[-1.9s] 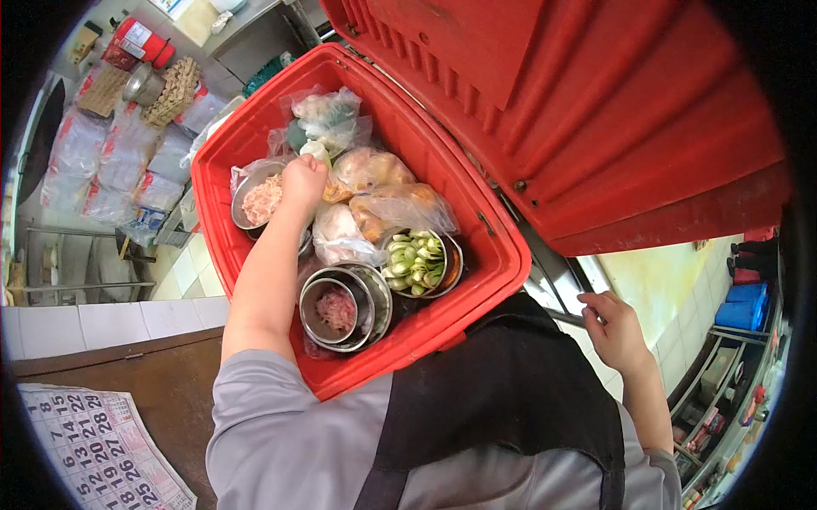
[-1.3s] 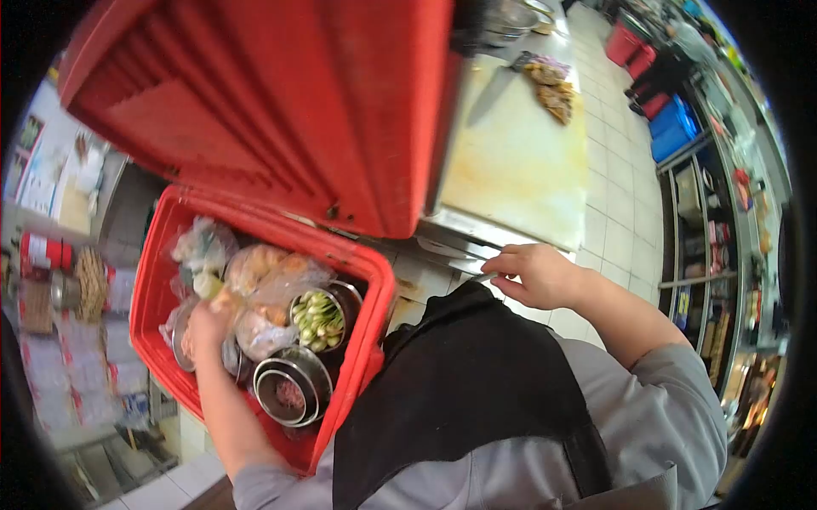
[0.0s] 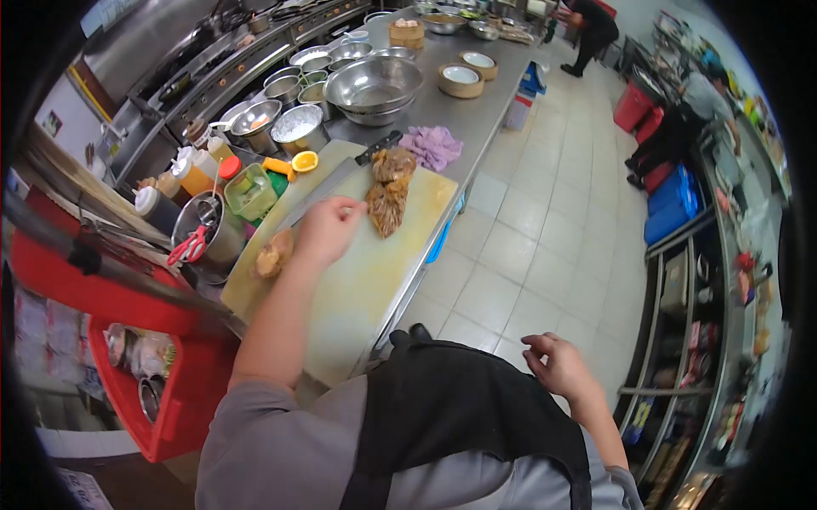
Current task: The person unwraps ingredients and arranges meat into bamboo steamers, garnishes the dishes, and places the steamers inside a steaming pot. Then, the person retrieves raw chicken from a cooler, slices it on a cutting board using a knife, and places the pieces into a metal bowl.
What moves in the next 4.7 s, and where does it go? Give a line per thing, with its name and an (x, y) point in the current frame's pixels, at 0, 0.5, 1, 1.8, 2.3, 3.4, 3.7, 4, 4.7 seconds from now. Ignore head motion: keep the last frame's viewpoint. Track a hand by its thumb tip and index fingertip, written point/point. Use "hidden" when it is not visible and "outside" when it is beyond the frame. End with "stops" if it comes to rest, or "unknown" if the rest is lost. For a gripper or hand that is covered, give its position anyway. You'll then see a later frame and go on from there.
black-handled kitchen knife: (338, 176) (338, 176) (339, 176) (378, 184) (408, 226) (465, 129) (435, 143) (408, 172) (437, 179)
portion of brown marinated meat: (386, 209) (393, 209) (382, 231) (379, 192) (379, 215) (386, 218) stops
portion of brown marinated meat: (393, 166) (393, 166) (393, 166) (393, 166) (393, 166) (390, 180) (382, 158) (382, 161) (373, 167)
sauce-stained clear plastic bag: (393, 166) (393, 166) (393, 166) (393, 166) (393, 166) (390, 180) (380, 160) (382, 161) (373, 167)
sauce-stained clear plastic bag with label: (386, 209) (393, 209) (382, 231) (379, 192) (379, 215) (386, 218) stops
left hand: (365, 210)/(351, 211) (394, 190)/(381, 191) (370, 214)/(368, 221) (367, 200)/(363, 209) (387, 237)/(375, 247) (380, 165)/(369, 181) (373, 164)/(369, 173) (370, 183)/(360, 187) (359, 204)/(350, 205)
right hand: (529, 354)/(527, 342) (456, 175)/(447, 170) (377, 152)/(361, 156) (428, 187)/(417, 181) (464, 212)/(455, 204) (517, 151)/(510, 148) (490, 159)/(482, 156) (461, 175)/(459, 174) (499, 170)/(496, 164)

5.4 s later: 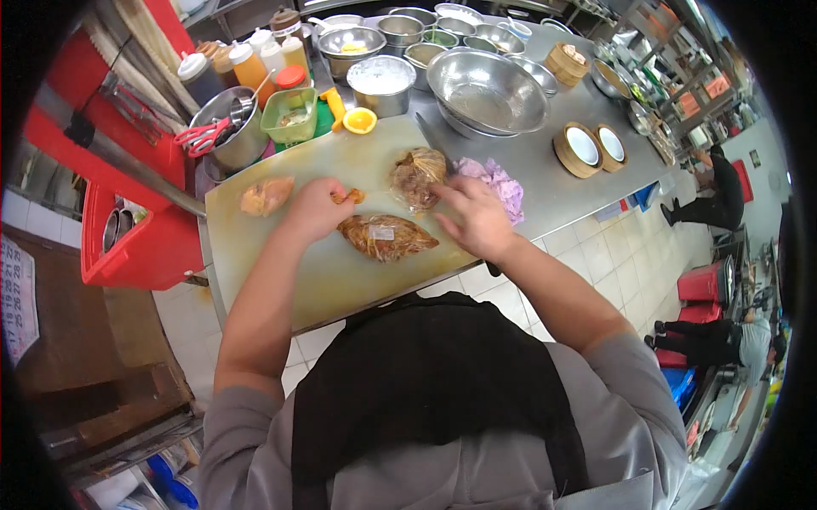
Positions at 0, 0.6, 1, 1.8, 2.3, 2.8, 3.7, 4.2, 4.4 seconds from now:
black-handled kitchen knife: (440, 153) (440, 153) (440, 153) (440, 153) (455, 197) (487, 161) (510, 178) stops
portion of brown marinated meat: (387, 237) (387, 237) (387, 237) (384, 241) (414, 229) stops
portion of brown marinated meat: (417, 177) (417, 177) (417, 177) (417, 177) (421, 178) (418, 176) (485, 170) (603, 129) (592, 140)
sauce-stained clear plastic bag: (417, 177) (417, 177) (417, 177) (417, 177) (420, 178) (416, 176) (476, 172) (596, 129) (584, 141)
sauce-stained clear plastic bag with label: (387, 237) (387, 237) (387, 237) (384, 241) (414, 229) stops
large steel colander: (488, 92) (488, 90) (501, 60) (489, 93) stops
knotted plastic bag ends: (349, 196) (343, 138) (460, 124) stops
left hand: (347, 203)/(338, 199) (385, 132)/(380, 139) (474, 87)/(432, 75) (396, 269)/(369, 217) (428, 180)/(385, 155) (435, 180)/(393, 159) (499, 167)/(473, 148) (601, 135)/(587, 118) (578, 140)/(568, 129)
right hand: (442, 217)/(436, 189) (500, 135)/(501, 129) (542, 102)/(540, 94) (415, 251)/(391, 207) (474, 241)/(479, 213) (544, 200)/(533, 171) (511, 192)/(495, 164) (614, 145)/(605, 121) (606, 148)/(599, 133)

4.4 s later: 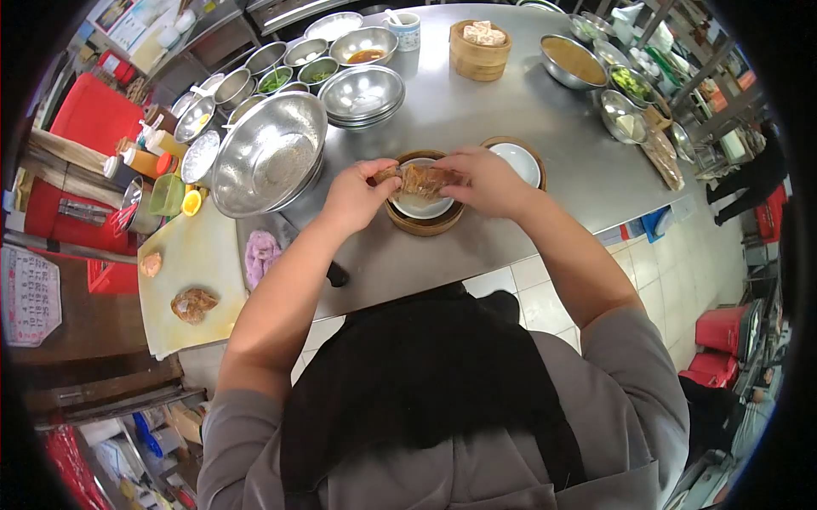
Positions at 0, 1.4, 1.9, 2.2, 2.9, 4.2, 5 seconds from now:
portion of brown marinated meat: (194, 305) (194, 305) (194, 305) (194, 305) (194, 305) (188, 306) (205, 274)
portion of brown marinated meat: (420, 181) (400, 190) (400, 190) (400, 190) (417, 188) (428, 185) (428, 185)
sauce-stained clear plastic bag: (420, 181) (400, 109) (264, 132) (255, 190) stops
sauce-stained clear plastic bag with label: (194, 305) (194, 305) (194, 305) (194, 305) (194, 305) (186, 307) (199, 276)
large steel colander: (269, 153) (271, 151) (206, 122) (246, 134) (267, 155) stops
left hand: (397, 185)/(390, 168) (278, 211)/(267, 178) (204, 185)/(198, 175) (234, 204)/(229, 194) (384, 200)/(388, 171) (189, 325)/(171, 297) (173, 266)/(190, 276)
right hand: (448, 192)/(436, 166) (416, 78)/(420, 81) (285, 107)/(285, 97) (377, 102)/(372, 92) (449, 204)/(453, 191) (291, 236)/(282, 223) (214, 281)/(221, 279)

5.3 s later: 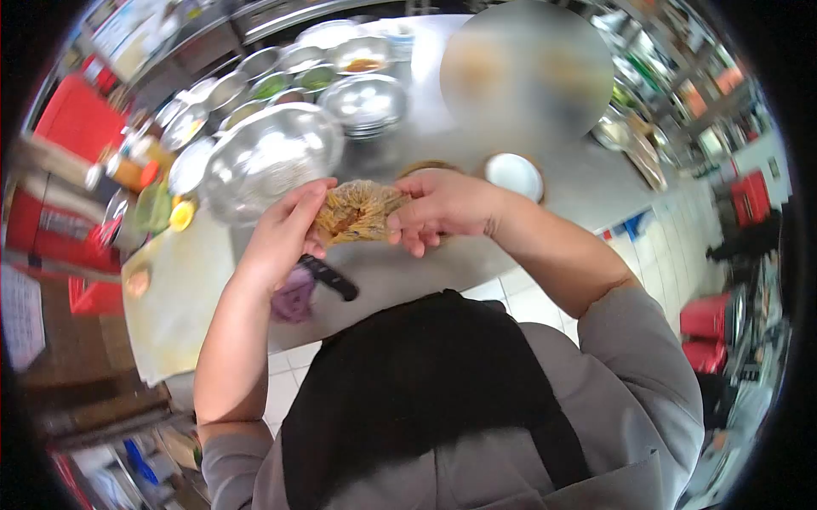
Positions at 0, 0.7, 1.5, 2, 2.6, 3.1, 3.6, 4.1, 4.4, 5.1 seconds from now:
portion of brown marinated meat: (359, 213) (516, 180) (525, 177) (521, 178) (509, 183) stops
sauce-stained clear plastic bag with label: (359, 213) (534, 173) (558, 157) (540, 153) (513, 144) (473, 92) (298, 141) hidden hidden hidden
large steel colander: (272, 163) (272, 163) (272, 163) (272, 163) (272, 163) (267, 164) (221, 147) (274, 156) stops
left hand: (327, 186)/(339, 189) (506, 171)/(497, 156) (542, 164)/(526, 147) (474, 171)/(469, 164) (477, 144)/(472, 142) (269, 229)/(223, 197) (211, 219)/(197, 221) (266, 216)/(239, 189) (476, 179)/(471, 158) (486, 187)/(474, 183)
right hand: (394, 225)/(389, 226) (537, 164)/(534, 162) (547, 142)/(546, 143) (530, 122)/(525, 125) (492, 151)/(492, 139) (470, 88)/(467, 87) (322, 121)/(328, 124) (556, 158)/(551, 151) (550, 176)/(544, 167) (545, 172)/(539, 162)

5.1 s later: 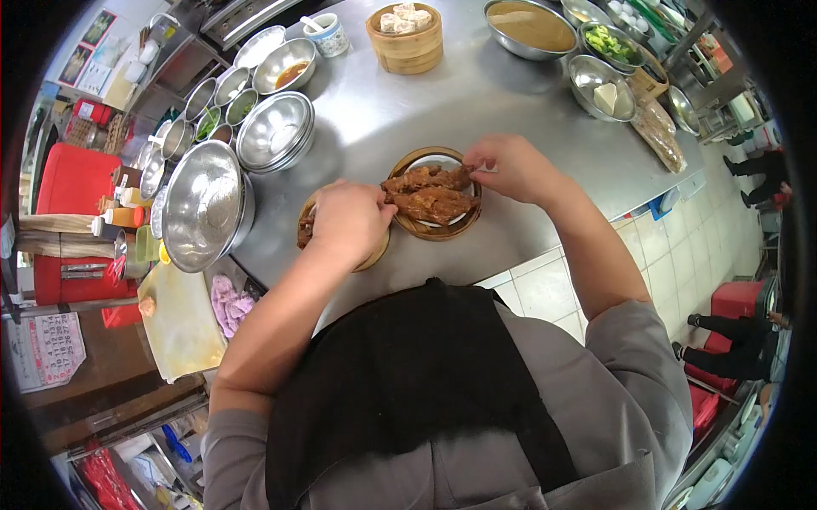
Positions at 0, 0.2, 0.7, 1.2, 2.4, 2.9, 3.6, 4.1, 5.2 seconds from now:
portion of brown marinated meat: (431, 194) (432, 193) (437, 193) (436, 193) (437, 192) (436, 190) (438, 188) (435, 191) (416, 207)
left hand: (389, 211)/(377, 207) (387, 212)/(376, 208) (400, 181)/(393, 176) (393, 213)/(385, 189) (406, 197)/(404, 175) (391, 210)/(381, 205) (412, 237)/(412, 215) (411, 237)/(412, 216) (235, 304)/(234, 301)
right hand: (478, 176)/(470, 163) (478, 173)/(470, 162) (468, 175)/(460, 168) (487, 201)/(479, 186) (484, 191)/(476, 178) (482, 190)/(481, 179) (456, 243)/(449, 229) (456, 243)/(444, 229) (329, 265)/(306, 208)

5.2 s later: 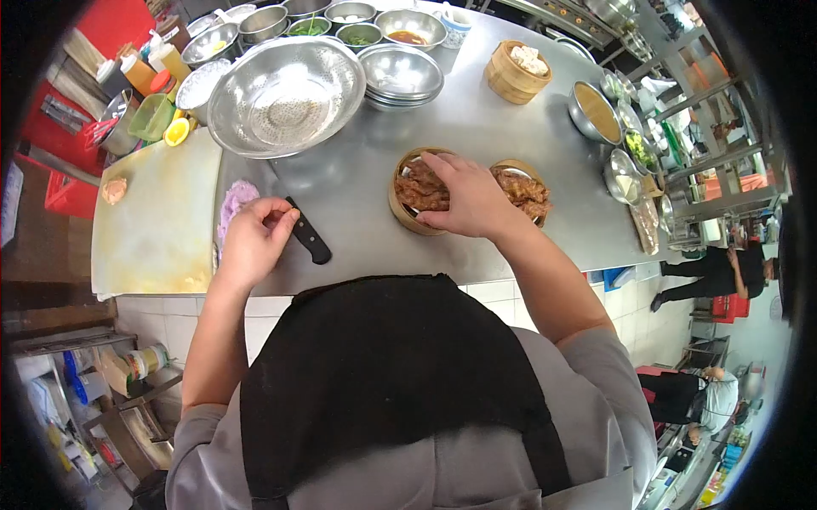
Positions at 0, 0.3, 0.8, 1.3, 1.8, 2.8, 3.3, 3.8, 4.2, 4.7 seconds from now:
purple cloth: (237, 208) (237, 208) (253, 222) (251, 224) (248, 221) (253, 223) (254, 226) (259, 228) stops
orange shredded garnish: hidden hidden hidden hidden hidden (341, 60) (336, 39) (454, 168) (453, 180) (446, 180)
left hand: (293, 215)/(286, 212) (270, 218)/(265, 218) (258, 224)/(246, 208) (253, 233)/(245, 227) (256, 229)/(245, 226) stops
right hand: (428, 216)/(429, 155) (426, 211)/(426, 153) (407, 172)/(412, 113) (244, 40)/(255, 28) (327, 36)/(334, 33) (326, 50)/(325, 48) (317, 26)/(326, 27) (432, 151)/(441, 152) (454, 161)/(458, 162) (534, 190)/(538, 184)

